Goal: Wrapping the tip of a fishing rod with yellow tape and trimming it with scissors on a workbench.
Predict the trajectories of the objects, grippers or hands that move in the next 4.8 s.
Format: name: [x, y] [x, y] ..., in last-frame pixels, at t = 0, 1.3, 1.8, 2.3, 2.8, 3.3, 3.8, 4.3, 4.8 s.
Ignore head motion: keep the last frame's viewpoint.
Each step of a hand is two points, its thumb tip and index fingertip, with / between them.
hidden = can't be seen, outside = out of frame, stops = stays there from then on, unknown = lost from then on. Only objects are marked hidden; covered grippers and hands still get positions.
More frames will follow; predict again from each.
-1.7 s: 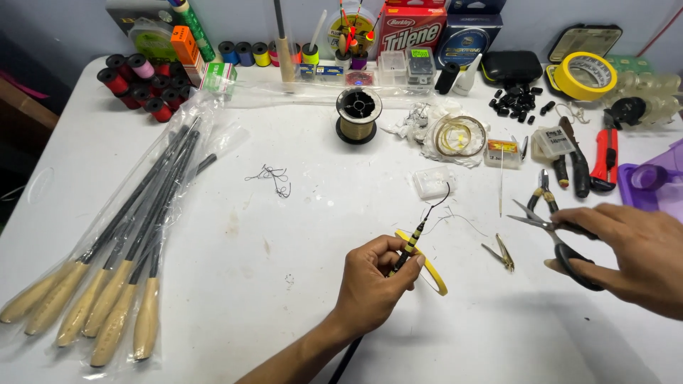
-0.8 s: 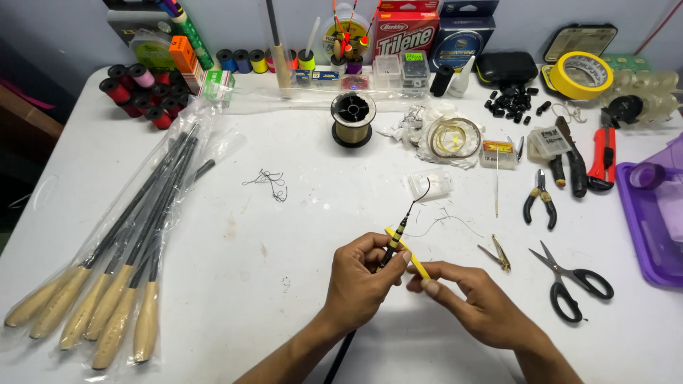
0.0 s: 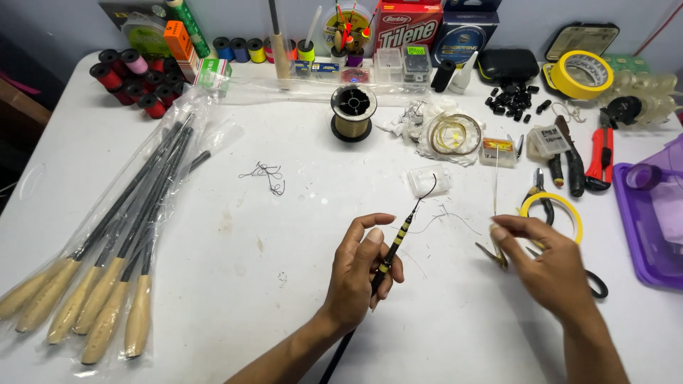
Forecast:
black telescopic fishing rod with yellow bands: [386, 262] [411, 279] [415, 282] [417, 279] [420, 279] [421, 275] [426, 269] stops
left hand: [376, 232]/[396, 223] [420, 290]/[428, 249] [416, 288]/[430, 237] [413, 281]/[430, 234] [412, 277]/[433, 236] [415, 280]/[430, 231] [423, 273]/[414, 275] [421, 269]/[422, 278] [425, 276]/[421, 281]
right hand: [494, 234]/[493, 222] [442, 244]/[420, 247] [429, 272]/[414, 271] [427, 273]/[416, 274] [430, 275]/[420, 277] [431, 272]/[420, 275] [440, 265]/[424, 263] stops

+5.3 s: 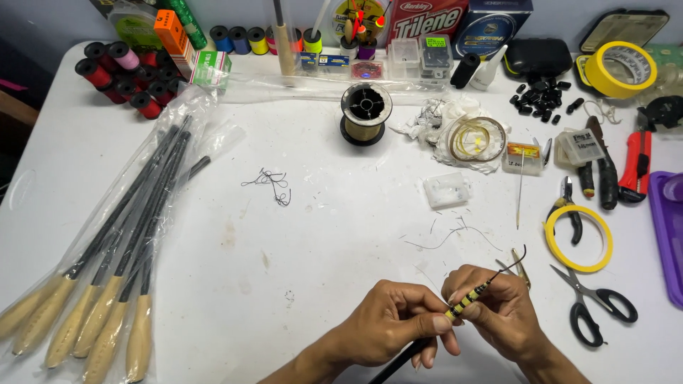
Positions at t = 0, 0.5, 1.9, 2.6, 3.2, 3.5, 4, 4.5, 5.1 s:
black telescopic fishing rod with yellow bands: [452, 313] [458, 321] [465, 327] [462, 328] [458, 320] [451, 317] [450, 314] [452, 301] [450, 299]
left hand: [449, 319]/[453, 327] [460, 334]/[453, 341] [466, 342]/[467, 356] [461, 334]/[467, 321] [458, 324]/[453, 317] [457, 325]/[455, 313] [456, 323]/[450, 317] [445, 312]/[455, 325] [451, 312]/[456, 306]
right hand: [466, 307]/[455, 302] [472, 317]/[459, 309] [477, 325]/[466, 315] [474, 323]/[465, 317] [468, 314]/[458, 308] [487, 305]/[456, 297] [487, 294]/[456, 288] [478, 291]/[458, 290] [467, 293]/[462, 294]

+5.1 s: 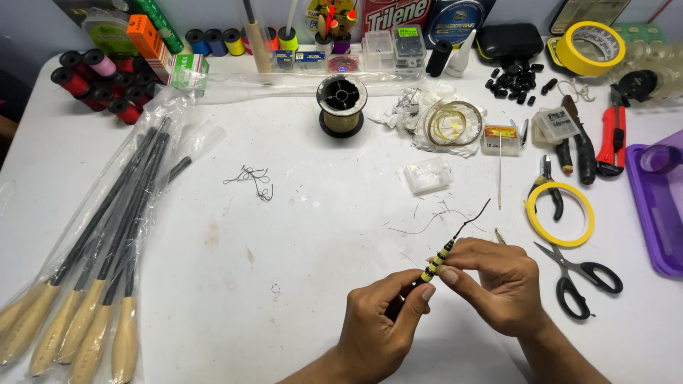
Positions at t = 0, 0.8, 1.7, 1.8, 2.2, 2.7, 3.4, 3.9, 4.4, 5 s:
black telescopic fishing rod with yellow bands: [426, 277] [423, 272] [424, 271] [421, 273] [426, 275] [430, 279] [421, 304] [421, 309] [420, 304] [404, 293]
left hand: [427, 289]/[433, 284] [421, 283]/[427, 276] [417, 288]/[425, 257] [417, 287]/[420, 249] [423, 289]/[423, 249] [429, 294]/[431, 261] [423, 278]/[428, 316] [442, 282]/[451, 296] [442, 278]/[451, 288] [424, 274]/[429, 263]
right hand: [442, 270]/[438, 272] [456, 259]/[445, 267] [462, 251]/[443, 262] [466, 248]/[444, 255] [459, 247]/[450, 248] [449, 250]/[454, 264] [467, 245]/[452, 249] [466, 246]/[458, 256] [509, 222]/[486, 209] [530, 226]/[541, 229]

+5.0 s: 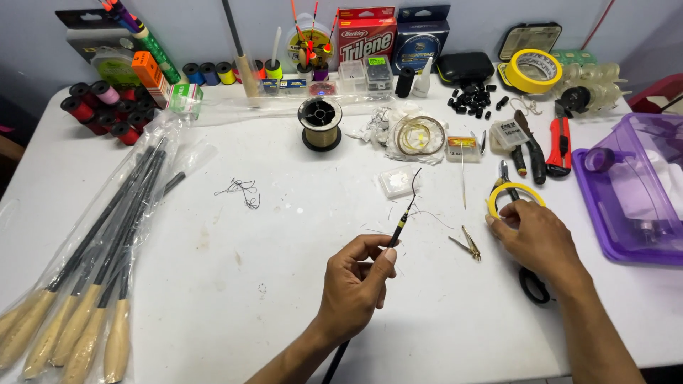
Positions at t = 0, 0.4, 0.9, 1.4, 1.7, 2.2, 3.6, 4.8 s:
black telescopic fishing rod with yellow bands: [376, 273] [371, 271] [376, 255] [379, 258] [382, 260] [384, 258] [395, 268] [396, 268]
thin yellow tape roll: [516, 208] [503, 173] [427, 248] [424, 257] [424, 255] [424, 252] [424, 249] [412, 254]
left hand: [391, 254]/[397, 246] [384, 259]/[388, 254] [384, 260]/[383, 242] [387, 263]/[385, 238] [389, 264]/[388, 240] [385, 264]/[389, 240] [395, 272]/[401, 279] [398, 270]/[402, 300]
right hand: [491, 219]/[502, 223] [497, 194]/[502, 195] [457, 259]/[441, 256] [434, 273]/[426, 261] [434, 270]/[424, 255] [428, 268]/[421, 255] [420, 261]/[427, 276] [416, 269]/[424, 286]

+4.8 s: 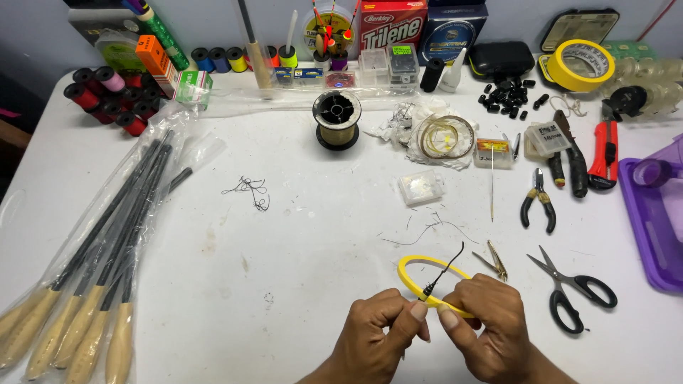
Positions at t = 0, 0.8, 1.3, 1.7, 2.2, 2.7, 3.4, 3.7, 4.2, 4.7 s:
black telescopic fishing rod with yellow bands: [419, 302] [384, 306] [389, 309] stops
thin yellow tape roll: [438, 286] [431, 322] [438, 323] [437, 322] [436, 323] [435, 323] [434, 323] [433, 320] [436, 322] [430, 322]
black-handled scissors: [569, 286] [569, 286] [569, 286] [568, 290] [568, 291] [566, 294] [536, 297] [497, 301] [466, 309] [540, 273]
left hand: [422, 306]/[425, 339] [408, 301]/[406, 308] [416, 305]/[412, 310] [417, 309]/[414, 311] stops
right hand: [444, 309]/[450, 326] [511, 292]/[512, 265] [565, 315]/[562, 280] [565, 319]/[563, 275] [571, 317]/[568, 280] [564, 320]/[572, 279] [556, 323]/[529, 267] [539, 324]/[493, 274] [528, 308]/[488, 308] [554, 312]/[532, 251]

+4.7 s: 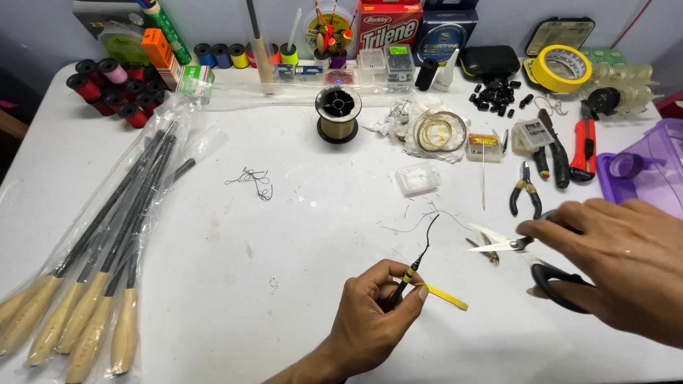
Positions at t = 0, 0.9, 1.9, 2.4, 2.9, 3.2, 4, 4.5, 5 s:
black telescopic fishing rod with yellow bands: [398, 291] [396, 292] [400, 294] [409, 301] [398, 325] [417, 306] [422, 306] [424, 306] [429, 307]
thin yellow tape roll: [438, 293] [435, 297] [530, 216] stops
black-handled scissors: [533, 253] [545, 269] stops
left hand: [423, 291]/[420, 291] [422, 292]/[416, 289] [411, 296]/[408, 256] [423, 305]/[418, 262] [394, 352]/[373, 350] [418, 329]/[400, 326] [425, 328]/[405, 322] [427, 330]/[408, 323] [441, 322]/[410, 321]
right hand: [545, 290]/[524, 235] [442, 323]/[428, 315] [412, 282]/[397, 277] [422, 282]/[428, 281] [443, 273]/[433, 272] [459, 274]/[451, 264] [444, 289]/[432, 284] [445, 289]/[433, 288] [452, 289]/[442, 285]

